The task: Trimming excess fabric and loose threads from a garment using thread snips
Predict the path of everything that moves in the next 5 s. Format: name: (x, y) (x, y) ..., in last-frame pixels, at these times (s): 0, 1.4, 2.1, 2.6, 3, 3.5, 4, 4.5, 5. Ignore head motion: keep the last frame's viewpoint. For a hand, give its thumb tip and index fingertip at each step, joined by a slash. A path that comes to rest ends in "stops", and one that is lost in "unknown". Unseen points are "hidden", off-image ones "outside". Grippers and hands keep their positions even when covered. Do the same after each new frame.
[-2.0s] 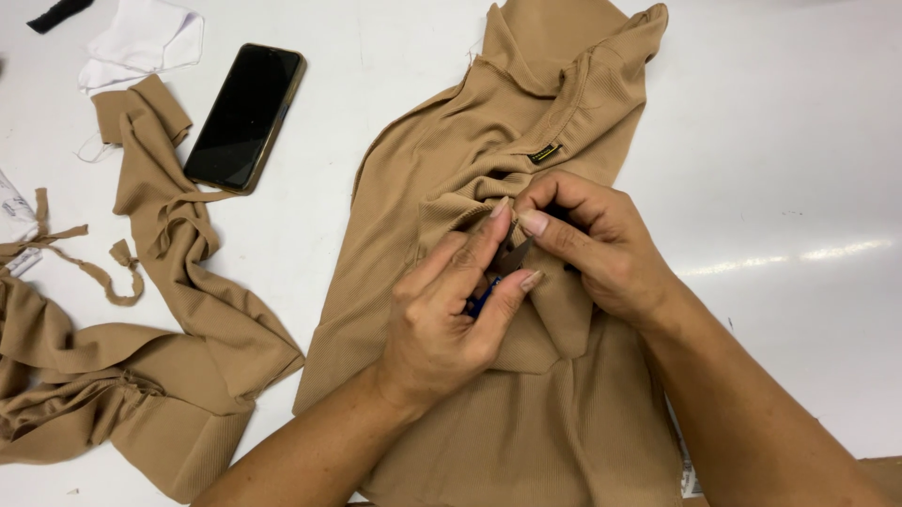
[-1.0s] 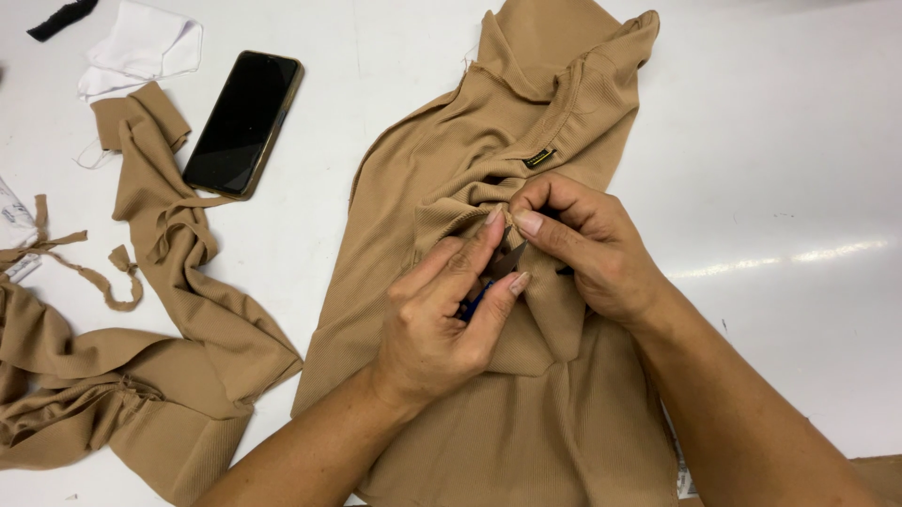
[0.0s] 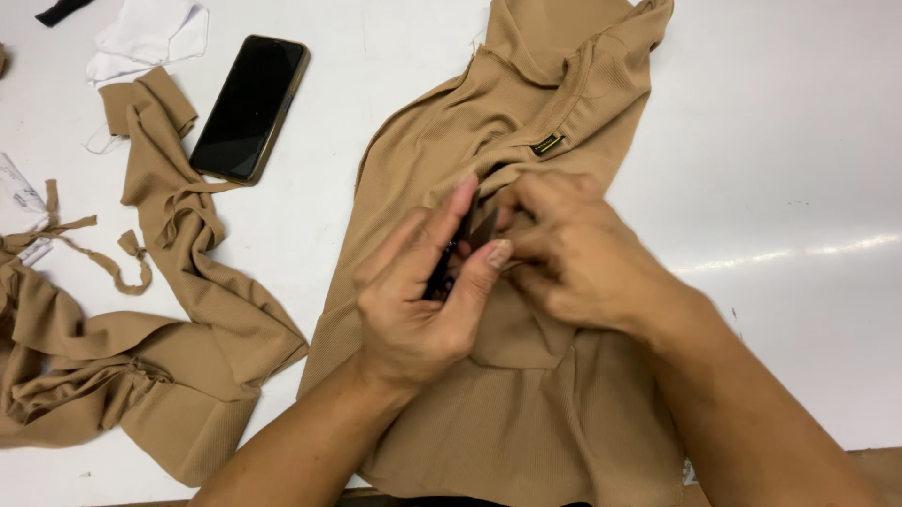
blue-handled thread snips: (457, 253) (457, 243) (444, 258) (472, 257) (455, 262) (431, 269) (489, 268) (478, 256) (457, 249)
left hand: (500, 247)/(462, 184) (478, 221)/(469, 223) (491, 233)/(482, 191) (481, 235)/(494, 221) (490, 269)/(508, 238) (475, 233)/(475, 196) (471, 245)/(500, 221) (473, 240)/(485, 230) (468, 238)/(465, 227)
right hand: (514, 263)/(505, 256) (497, 235)/(486, 216) (503, 222)/(499, 212) (507, 237)/(504, 229) (503, 252)/(510, 239) (499, 237)/(495, 237) (510, 246)/(492, 245) (503, 257)/(512, 252) (487, 250)/(488, 220)

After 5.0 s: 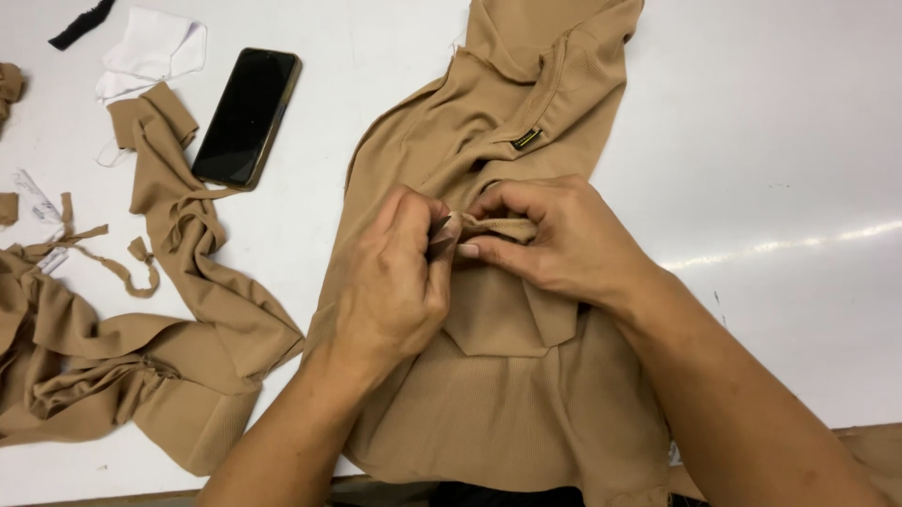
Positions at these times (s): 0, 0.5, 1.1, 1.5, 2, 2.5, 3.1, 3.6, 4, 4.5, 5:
blue-handled thread snips: (435, 246) (434, 256) (431, 254) (443, 256) (406, 242) (416, 244) (396, 236) (410, 248) (422, 249) (411, 249) (412, 250)
left hand: (446, 236)/(442, 225) (469, 219)/(480, 235) (481, 238)/(469, 235) (467, 241)/(470, 241) (447, 217)/(455, 226) (451, 218)/(451, 233) (422, 207)/(429, 218) (453, 222)/(455, 226) (452, 222)/(455, 230) (440, 219)/(443, 228) (440, 222)/(440, 233)
right hand: (464, 247)/(464, 218) (476, 246)/(500, 240) (488, 224)/(475, 212) (476, 236)/(475, 224) (468, 241)/(465, 226) (468, 237)/(465, 228) (484, 214)/(486, 218) (481, 227)/(478, 223) (478, 227)/(480, 232) (478, 235)/(464, 214) (464, 240)/(459, 226)

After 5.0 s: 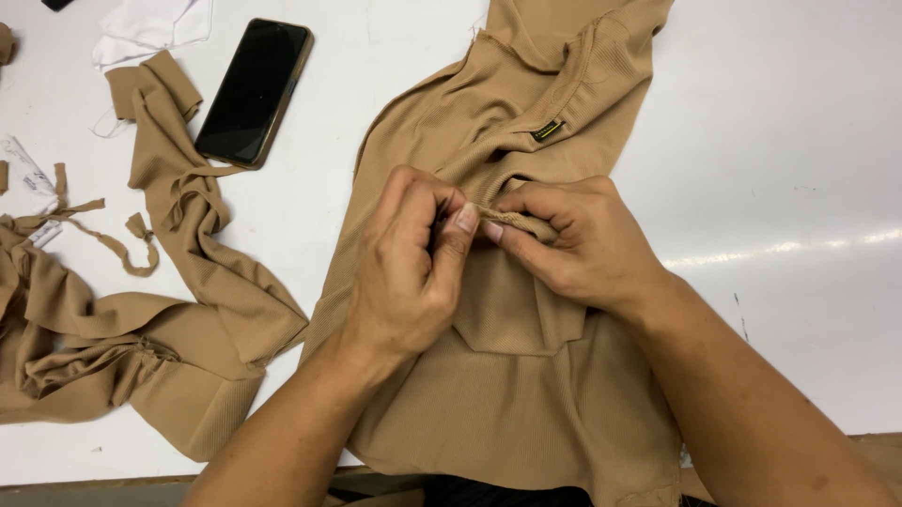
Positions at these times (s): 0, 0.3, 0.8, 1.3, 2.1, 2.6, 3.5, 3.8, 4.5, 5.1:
left hand: (466, 210)/(464, 221) (447, 223)/(449, 235) (472, 216)/(474, 205) (460, 209)/(460, 207) (469, 214)/(472, 206) (467, 218)/(472, 215) (479, 214)/(476, 214) (472, 213)/(471, 213) (452, 219)/(454, 207) (473, 212)/(469, 213)
right hand: (485, 229)/(480, 215) (488, 219)/(482, 218) (489, 224)/(483, 217) (495, 233)/(500, 243) (496, 233)/(497, 242) (495, 231)/(506, 246) (496, 229)/(491, 227) (490, 227)/(484, 225) stops

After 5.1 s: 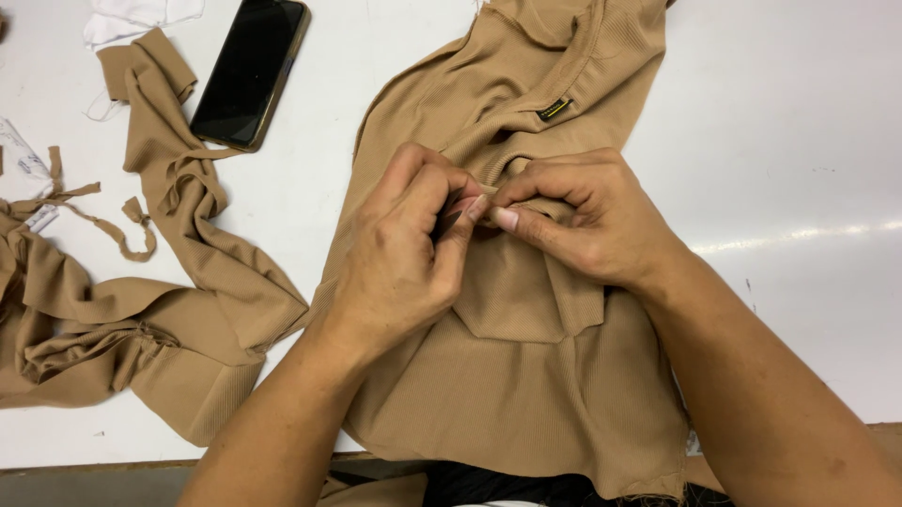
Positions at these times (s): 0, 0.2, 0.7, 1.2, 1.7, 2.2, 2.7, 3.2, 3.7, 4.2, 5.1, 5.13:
blue-handled thread snips: (445, 223) (429, 221) (442, 216) (450, 222) (426, 231) (431, 222) (447, 228) (459, 235) (450, 221) (419, 208) (441, 204) (440, 203)
left hand: (475, 197)/(471, 199) (464, 196)/(467, 196) (471, 194)/(466, 201) (478, 205)/(464, 208) (488, 202)/(487, 166) (481, 191)/(482, 186) (489, 197)/(491, 187) (506, 211)/(494, 189) (480, 188)/(482, 187) (469, 177)/(468, 167) (476, 180)/(473, 187) (473, 179)/(472, 186)
right hand: (494, 214)/(482, 210) (495, 215)/(491, 214) (494, 218)/(484, 202) (506, 195)/(505, 194) (511, 187)/(507, 188) (539, 182)/(504, 186) (522, 184)/(499, 192) (516, 184)/(507, 196) (496, 213)/(491, 219) (500, 212)/(499, 223) (509, 192)/(508, 192) (512, 189)/(510, 189)

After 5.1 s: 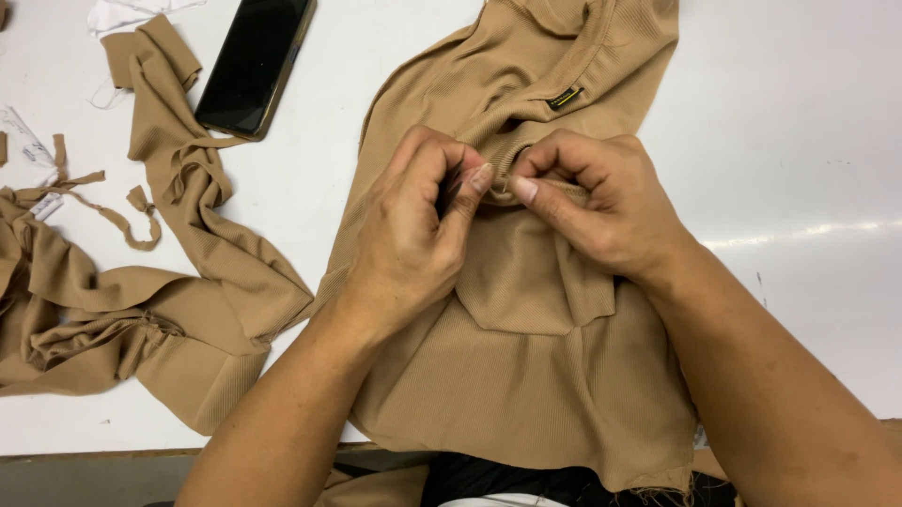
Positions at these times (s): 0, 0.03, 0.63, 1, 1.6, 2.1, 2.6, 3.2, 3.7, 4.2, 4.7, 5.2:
tan ribbed garment with black label: (510, 239) (511, 239) (510, 239) (509, 241) (508, 242) (517, 259) (527, 277) (527, 247) (518, 247) (524, 225) stops
blue-handled thread snips: (447, 194) (446, 194) (456, 208) (430, 197) (465, 214) (468, 232) (455, 232) (437, 232) hidden hidden hidden (447, 214)
left hand: (482, 171)/(479, 178) (479, 169)/(478, 177) (491, 186)/(487, 197) (488, 174)/(493, 151) (474, 197)/(473, 191) (512, 217)/(499, 236) (541, 230)/(530, 250) (472, 183)/(475, 209) (494, 204)/(492, 217) (457, 224)/(452, 191) (514, 212)/(487, 156) (495, 187)/(477, 175)
right hand: (515, 184)/(513, 184) (518, 181)/(516, 181) (520, 168)/(521, 173) (508, 186)/(507, 184) (499, 208)/(491, 192) (516, 246)/(490, 232) (525, 262)/(504, 257) (537, 224)/(505, 211) (542, 214)/(534, 212) (543, 177)/(538, 170) (549, 174)/(535, 175) (548, 176)/(535, 180)

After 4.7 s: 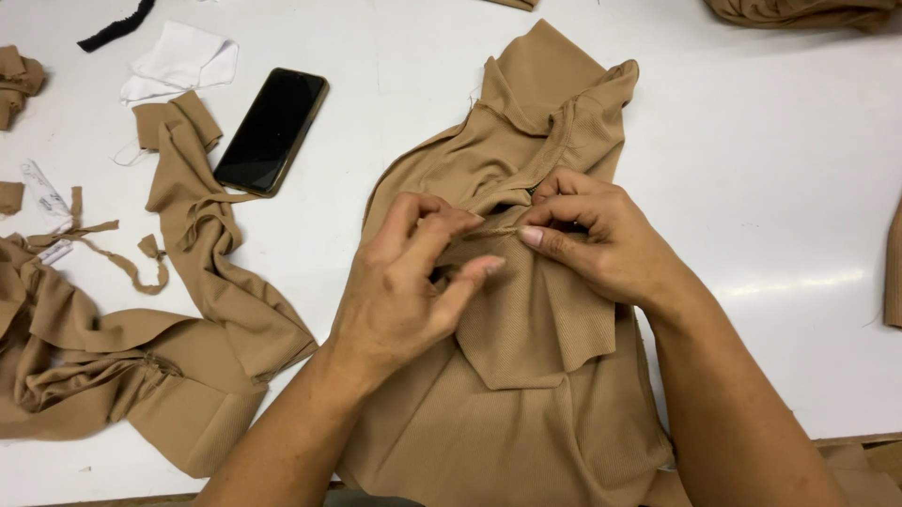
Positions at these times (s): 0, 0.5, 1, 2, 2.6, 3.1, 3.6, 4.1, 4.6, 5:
tan ribbed garment with black label: (510, 282) (506, 278) (504, 277) (507, 283) (510, 284) (505, 282) (511, 294) (518, 298) (507, 290) (509, 288)
blue-handled thread snips: hidden (439, 264) (441, 267) (465, 286) (461, 280) (454, 263) (464, 265) (427, 281) (413, 265) (397, 247)
left hand: (496, 263)/(472, 217) (479, 242)/(464, 232) (464, 231)/(462, 231) (499, 247)/(495, 230) (504, 254)/(491, 222) (477, 233)/(467, 230) (501, 254)/(508, 268) (446, 232)/(456, 254) (458, 235)/(461, 258) (435, 222)/(438, 247)
right hand: (523, 232)/(512, 233) (523, 234)/(512, 237) (531, 226)/(514, 240) (525, 221)/(517, 246) (526, 218)/(521, 245) (518, 221)/(530, 252) (507, 243)/(526, 270) (517, 276)/(523, 289) (526, 270)/(527, 249) (548, 247)/(513, 237)

